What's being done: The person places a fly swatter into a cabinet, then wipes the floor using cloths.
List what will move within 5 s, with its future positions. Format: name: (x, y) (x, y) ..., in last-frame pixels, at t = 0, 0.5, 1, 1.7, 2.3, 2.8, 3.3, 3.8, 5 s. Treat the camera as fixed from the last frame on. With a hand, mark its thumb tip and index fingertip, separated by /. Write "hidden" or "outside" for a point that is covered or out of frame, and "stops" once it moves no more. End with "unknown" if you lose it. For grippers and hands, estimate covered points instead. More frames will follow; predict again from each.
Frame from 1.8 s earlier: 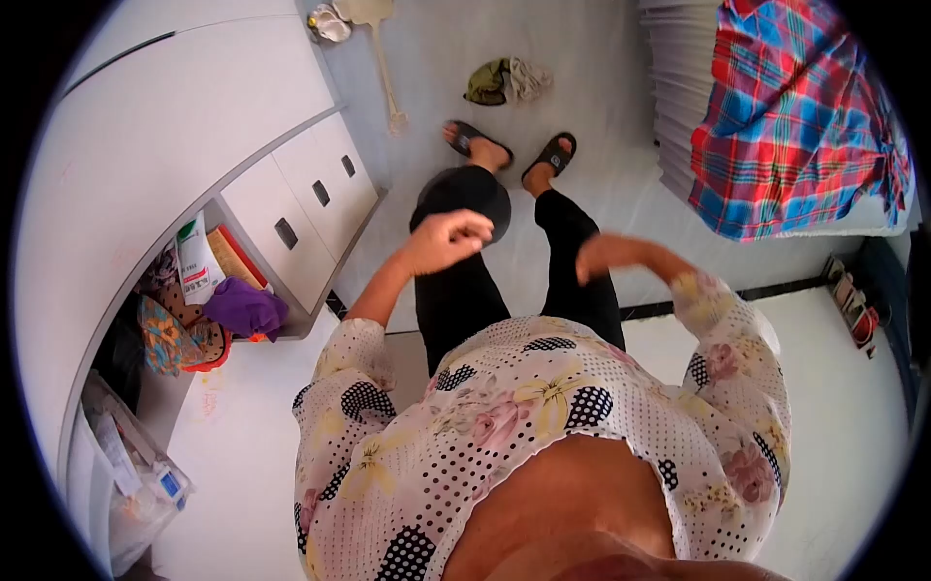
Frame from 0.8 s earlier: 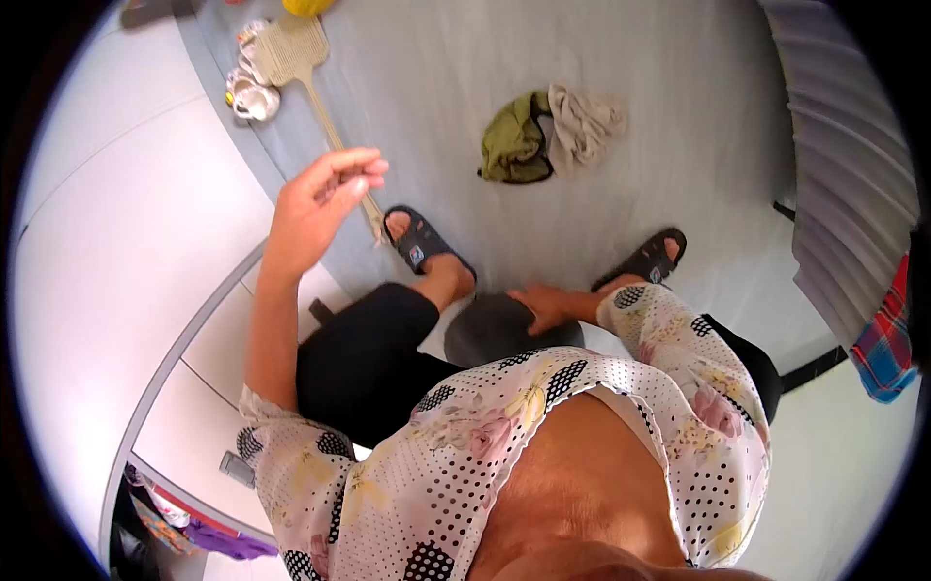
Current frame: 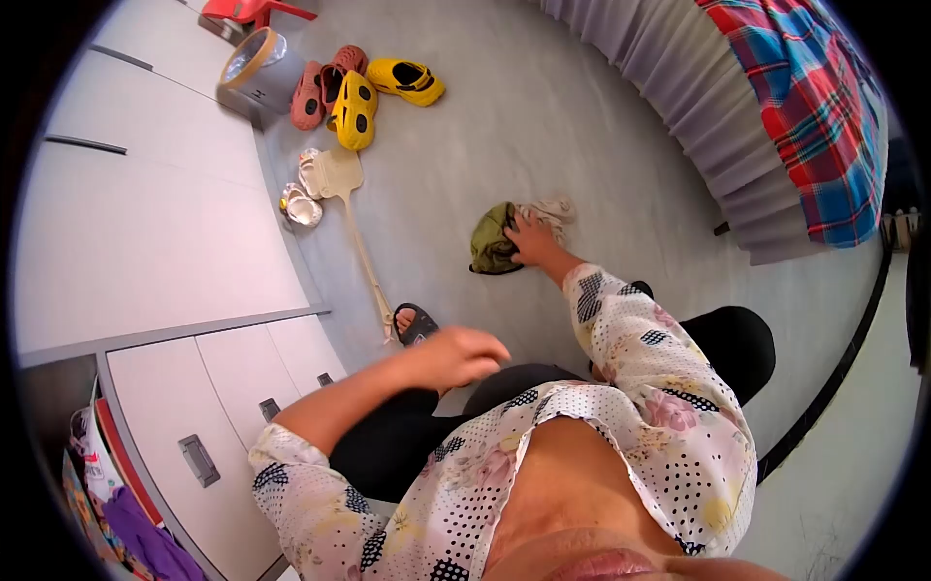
beige fly swatter: (354, 225) (354, 225) (354, 225) (354, 225) (344, 245) (309, 261) (303, 249) (294, 264) hidden
green and black cloth: (493, 240) (487, 252) (483, 260) (483, 273) (474, 306) (405, 203) (353, 253) (499, 372) (508, 354)
left hand: (493, 368)/(505, 358) (511, 411)/(521, 395) (480, 374)/(491, 342) (399, 300)/(392, 287) (412, 314)/(399, 309) (410, 359)/(409, 358) (421, 387)/(418, 387) (409, 350)/(406, 352) (109, 466)/(111, 464)
right hand: (511, 254)/(504, 224) (519, 264)/(508, 251) (518, 276)/(513, 262) (518, 296)/(516, 266) (544, 292)/(545, 285) (471, 170)/(480, 166) (421, 277)/(408, 261) (558, 336)/(543, 333) (535, 300)/(524, 297)

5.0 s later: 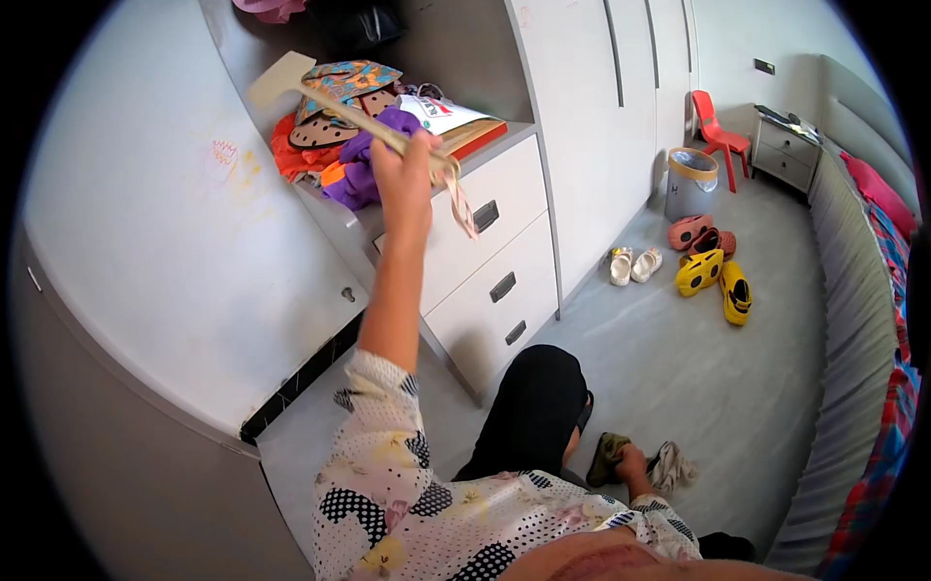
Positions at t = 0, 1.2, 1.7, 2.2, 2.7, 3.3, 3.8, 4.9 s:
beige fly swatter: (342, 110) (375, 83) (391, 63) (452, 18) stops
green and black cloth: (610, 458) (608, 465) (598, 467) (594, 440) (696, 423) (742, 464) (727, 373) (611, 425)
beige cloth: (672, 468) (672, 468) (672, 468) (672, 468) (672, 468) (631, 452) (535, 255) (575, 405)
left hand: (422, 132)/(413, 133) (435, 78)/(436, 83) (454, 72)/(435, 79) (635, 160)/(654, 152) (588, 395)/(604, 390) (605, 457)/(618, 454) (531, 274)/(530, 255) (564, 417)/(568, 413)
right hand: (621, 465)/(619, 456) (622, 471)/(621, 463) (613, 472)/(613, 464) (609, 433)/(611, 424) (713, 429)/(712, 430) (730, 461)/(748, 464) (704, 371)/(728, 360) (618, 420)/(617, 416)

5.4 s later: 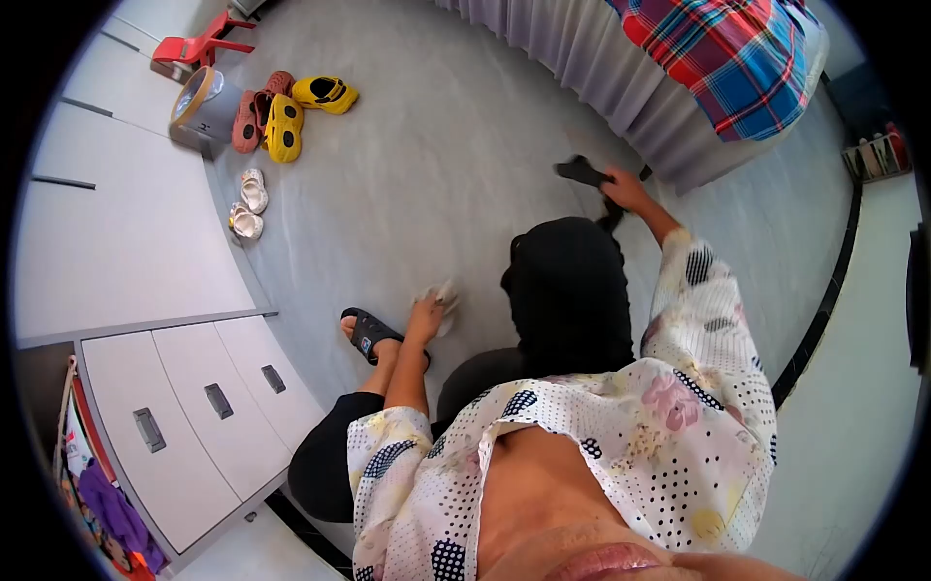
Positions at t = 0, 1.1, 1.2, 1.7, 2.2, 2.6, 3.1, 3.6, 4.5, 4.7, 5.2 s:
green and black cloth: (594, 184) (656, 130) (610, 138) (601, 217) (599, 201) (508, 190) (503, 236) (503, 182) (720, 288) (731, 252) (563, 150)
beige cloth: (438, 305) (435, 327) (402, 324) (333, 290) (421, 232) (467, 219) (477, 269) (450, 239) (428, 288) (440, 291) (455, 300)
left hand: (441, 307)/(439, 293) (431, 331)/(420, 320) (399, 329)/(386, 319) (336, 275)/(322, 276) (424, 234)/(419, 211) (476, 241)/(477, 213) (486, 282)/(489, 257) (442, 245)/(438, 231) (430, 289)/(417, 277) (439, 290)/(428, 276) (460, 307)/(446, 289)
right hand: (602, 184)/(605, 181) (643, 142)/(643, 121) (605, 156)/(596, 135) (620, 244)/(592, 226) (611, 224)/(586, 202) (515, 212)/(492, 193) (517, 259)/(498, 244) (497, 167)/(486, 162) (702, 284)/(722, 285) (713, 245)/(733, 243) (578, 172)/(567, 147)

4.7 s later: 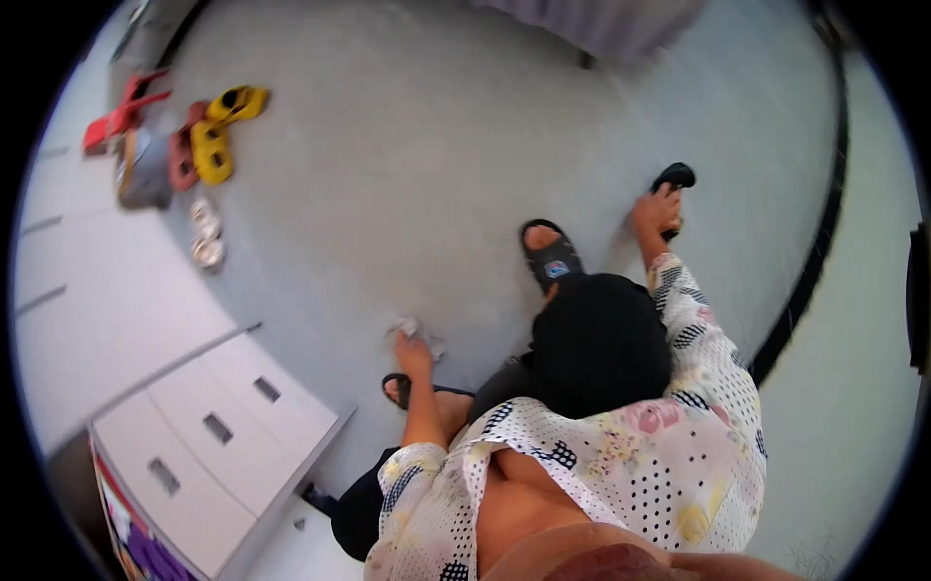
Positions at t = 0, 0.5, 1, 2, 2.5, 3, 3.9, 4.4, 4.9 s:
green and black cloth: (671, 192) (477, 166) (497, 300) (551, 182) (574, 129) (487, 263) (535, 174) (529, 210) (558, 247)
beige cloth: (417, 338) (434, 342) (461, 322) (475, 319) (444, 308) (417, 328) (460, 331) (457, 310) (353, 338)
left hand: (416, 338)/(401, 329) (440, 346)/(422, 335) (473, 334)/(456, 315) (485, 335)/(473, 315) (453, 326)/(439, 314) (429, 343)/(418, 329) (472, 347)/(460, 333) (460, 319)/(448, 311) (321, 323)/(307, 305)
right hand: (652, 193)/(669, 183) (498, 180)/(479, 161) (499, 282)/(483, 281) (618, 208)/(620, 187) (571, 149)/(567, 127) (509, 273)/(482, 279) (552, 206)/(541, 179) (559, 241)/(537, 217) (545, 280)/(522, 260)

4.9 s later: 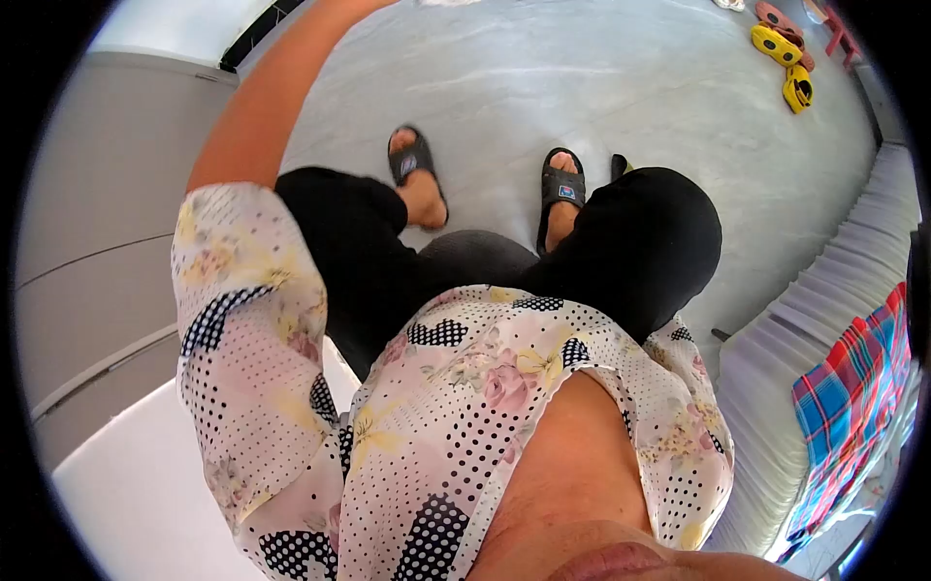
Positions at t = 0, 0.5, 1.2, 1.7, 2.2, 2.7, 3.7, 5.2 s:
green and black cloth: (621, 166) (655, 151) (652, 107) (746, 186) (687, 58) (558, 109) (697, 199) (624, 37)
beige cloth: (448, 3) (557, 1) outside (501, 61) (556, 82) (506, 81) (478, 18) (501, 48)
small red and white wrapper: hidden hidden outside outside outside (550, 107) (504, 109) (504, 109)
left hand: outside (467, 17)/outside (424, 20)/(430, 3) (425, 94)/(432, 77) (475, 117)/(482, 108) (460, 110)/(467, 98) (428, 33)/(434, 22) (448, 60)/(451, 51)
right hand: (580, 168)/(588, 136) (632, 179)/(645, 159) (670, 127)/(677, 117) (709, 169)/(732, 177) (670, 87)/(670, 66) (590, 147)/(573, 139) (707, 185)/(709, 174) (656, 25)/(644, 6)

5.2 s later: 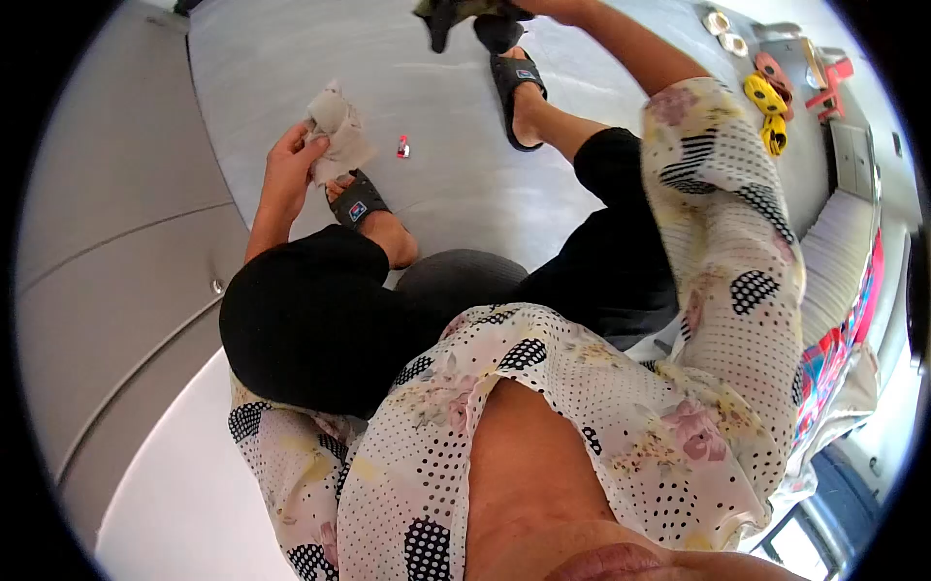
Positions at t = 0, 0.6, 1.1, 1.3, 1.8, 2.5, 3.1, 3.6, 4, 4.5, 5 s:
green and black cloth: (468, 19) (511, 98) (534, 148) (478, 165) (512, 186) (483, 185) (533, 209) hidden hidden hidden hidden
beige cloth: (337, 131) (325, 167) (326, 189) (330, 192) (321, 212) (280, 192) stops
left hand: (322, 138)/(323, 124) (317, 176)/(319, 160) (336, 183)/(337, 164) (339, 184)/(340, 165) (349, 185)/(352, 165) (371, 166)/(365, 127) (406, 184)/(406, 199) (353, 114)/(356, 128) outside/(387, 16) outside outside
right hand: outside (637, 156)/(641, 142) (518, 182)/(502, 169) (497, 189)/(473, 176) (533, 181)/(516, 157) (521, 174)/(504, 149) (548, 169)/(538, 155) (547, 79)/(550, 76) outside outside/(423, 41) outside

